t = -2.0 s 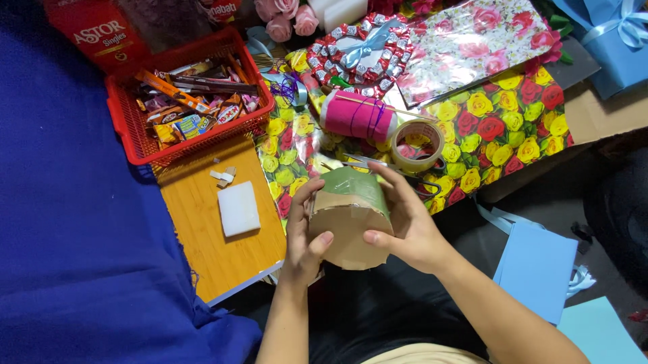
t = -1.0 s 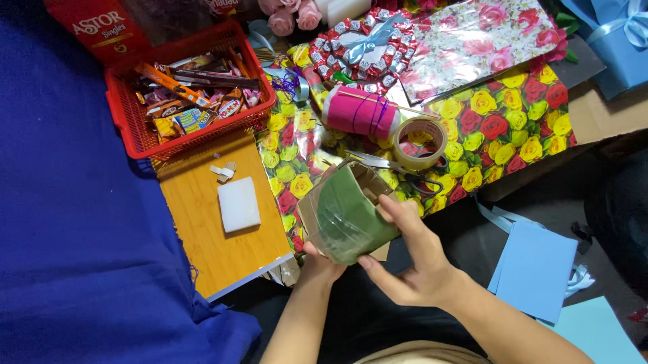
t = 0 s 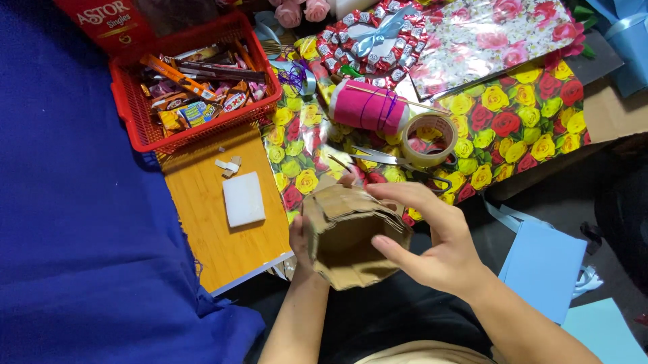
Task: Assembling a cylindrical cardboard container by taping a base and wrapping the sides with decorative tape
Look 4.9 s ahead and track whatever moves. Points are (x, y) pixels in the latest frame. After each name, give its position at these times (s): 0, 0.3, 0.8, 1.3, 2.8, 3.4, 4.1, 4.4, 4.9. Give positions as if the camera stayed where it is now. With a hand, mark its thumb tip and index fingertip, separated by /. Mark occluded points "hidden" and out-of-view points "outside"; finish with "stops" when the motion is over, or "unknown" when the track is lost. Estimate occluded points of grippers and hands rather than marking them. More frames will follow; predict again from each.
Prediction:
brown and green cardboard cylinder with round base: (354, 236) (362, 246) (359, 244) (367, 246) (358, 224) (374, 225) (352, 209) (354, 208) (359, 204)
left hand: (290, 211)/(343, 171) (304, 226)/(357, 179) (288, 206)/(362, 187) (337, 200)/(367, 185) (326, 219)/(337, 187) (372, 269)/(354, 224) (350, 244)/(324, 228) (346, 249)/(313, 223) (358, 250)/(331, 222)
right hand: (373, 237)/(377, 189) (386, 219)/(373, 209) (379, 218)/(364, 205) (373, 209)/(358, 207) (366, 207)/(345, 179) (373, 202)/(348, 187) (414, 188)/(381, 140) (367, 270)/(377, 155) (373, 264)/(387, 156)

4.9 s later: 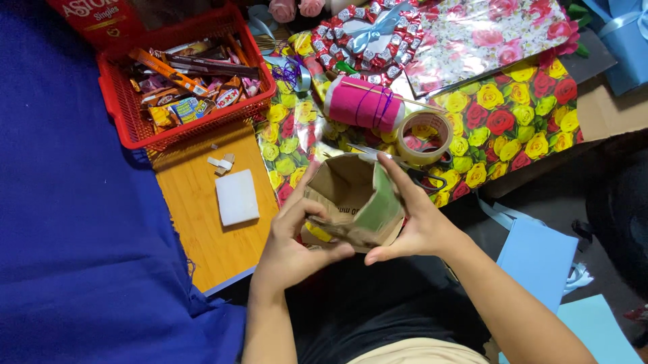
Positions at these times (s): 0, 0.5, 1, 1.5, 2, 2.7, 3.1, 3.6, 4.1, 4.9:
brown and green cardboard cylinder with round base: (354, 202) (348, 207) (364, 231) (363, 235) (360, 244) (360, 240) (359, 238) (357, 228) (357, 210) (309, 183)
left hand: (353, 249)/(327, 221) (353, 260)/(322, 197) (357, 260)/(346, 200) (349, 270)/(344, 193) (347, 276)/(353, 206) (357, 280)/(358, 203) (354, 281)/(343, 211) (356, 250)/(339, 199) (345, 225)/(314, 175) (271, 185)/(287, 174)
right hand: (368, 264)/(383, 154) (392, 246)/(373, 145) (396, 243)/(356, 164) (386, 255)/(358, 167) (386, 259)/(348, 185) (382, 273)/(346, 188) (381, 270)/(347, 189) (366, 238)/(352, 173) (373, 207)/(371, 151) (440, 137)/(447, 137)

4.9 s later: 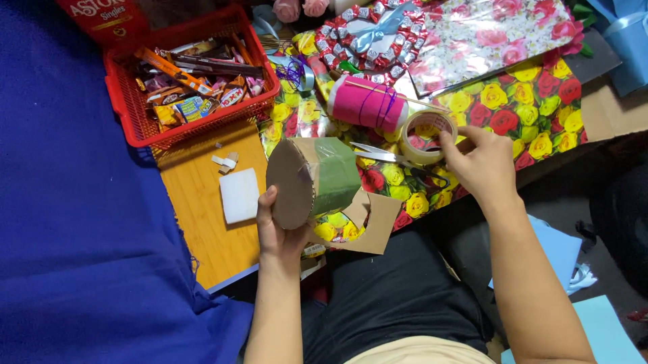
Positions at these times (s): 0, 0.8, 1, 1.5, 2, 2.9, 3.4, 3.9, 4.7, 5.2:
brown and green cardboard cylinder with round base: (312, 180) (343, 294) (371, 301) (375, 277) (377, 268) (378, 274) (375, 277) (375, 278) (369, 295) (358, 310)
roll of clear tape: (428, 136) (425, 191) (397, 205) (376, 198) (372, 189) (372, 195) (373, 199) (376, 199) (382, 211) (402, 245)
left hand: (274, 182)/(290, 171) (292, 296)/(348, 212) (337, 321)/(373, 213) (354, 297)/(363, 216) (360, 289)/(358, 209) (361, 306)/(369, 221) (355, 307)/(359, 224) (356, 303)/(359, 221) (327, 313)/(381, 239) (307, 311)/(391, 277)
right hand: (442, 134)/(449, 135) (418, 184)/(419, 149) (402, 197)/(388, 164) (430, 190)/(394, 169) (389, 196)/(388, 194) (399, 207)/(390, 190) (401, 196)/(396, 192) (404, 203)/(399, 201) (401, 218)/(382, 192) (411, 262)/(393, 246)

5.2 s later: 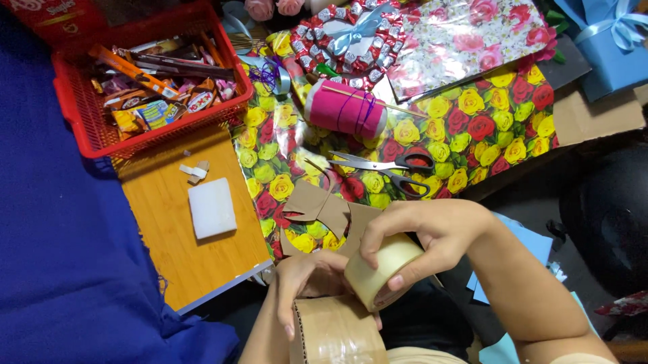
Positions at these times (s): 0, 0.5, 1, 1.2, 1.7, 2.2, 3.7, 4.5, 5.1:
brown and green cardboard cylinder with round base: (339, 334) (339, 332) (342, 335) (341, 335) (357, 302) (360, 294) (349, 349) (341, 349) (339, 348)
roll of clear tape: (385, 271) (383, 269) (388, 269) (390, 267) (342, 220) (346, 209) (396, 295) (391, 296) (389, 294)
left hand: (285, 338)/(374, 296) (284, 331)/(374, 294) (289, 331)/(378, 296) (290, 331)/(362, 268) (326, 320)/(346, 237) (343, 322)/(353, 234) outside/(384, 324) outside/(380, 323) outside/(378, 324)
right hand: (394, 288)/(375, 269) (391, 279)/(375, 268) (393, 273)/(394, 248) (396, 269)/(383, 259) (392, 198)/(377, 181) (371, 225)/(369, 206) (409, 311)/(383, 278) (400, 309)/(385, 275) (400, 306)/(384, 268)

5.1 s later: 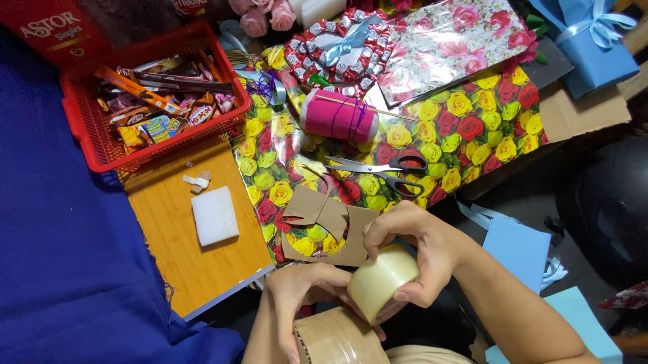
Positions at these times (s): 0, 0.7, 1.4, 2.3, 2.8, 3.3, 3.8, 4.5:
brown and green cardboard cylinder with round base: (339, 340) (362, 285) (365, 269) (362, 270) (374, 291) (371, 288) (375, 307) (369, 321)
roll of clear tape: (383, 283) (344, 208) (345, 205) (345, 207) (361, 216) (358, 214) (369, 224) (377, 234)
left hand: outside/(376, 316) (356, 313)/(352, 237) (365, 308)/(355, 228) (360, 307)/(353, 231) (363, 328)/(358, 238) (362, 323)/(354, 236) (360, 337)/(371, 250) (341, 344)/(368, 251)
right hand: (392, 293)/(378, 260) (363, 219)/(359, 200) (367, 197)/(366, 190) (370, 200)/(367, 196) (382, 195)/(378, 189) (372, 211)/(370, 194) (388, 198)/(384, 193) (395, 190)/(386, 183)

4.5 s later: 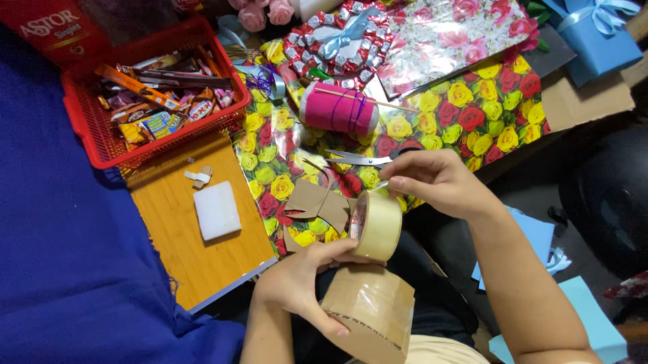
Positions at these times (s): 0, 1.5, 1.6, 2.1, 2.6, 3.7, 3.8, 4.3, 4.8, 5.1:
brown and green cardboard cylinder with round base: (369, 312) (338, 275) (345, 288) (370, 317) (366, 322) (348, 293) (346, 293) (330, 308) (337, 303) (338, 301)
roll of clear tape: (376, 226) (387, 207) (392, 208) (374, 235) (376, 245) (346, 217) (346, 217) (341, 224) (345, 222) (346, 223)
black-handled scissors: (378, 161) (378, 161) (378, 161) (378, 161) (378, 161) (381, 163) (392, 167) (448, 172) (458, 206) (446, 214)
left hand: (340, 335)/(367, 244) (327, 308)/(325, 228) (331, 323)/(335, 240) (355, 351)/(389, 263) (347, 357)/(387, 271) (336, 328)/(361, 243) (335, 323)/(360, 242) (292, 337)/(334, 253) (305, 331)/(342, 249) (309, 328)/(346, 247)
right hand: (393, 183)/(384, 176) (391, 171)/(386, 165) (386, 185)/(380, 174) (371, 208)/(373, 206) (378, 196)/(374, 188) (404, 191)/(389, 145) (409, 191)/(396, 149) (477, 187)/(450, 156) (508, 216)/(446, 236) (496, 222)/(444, 246)

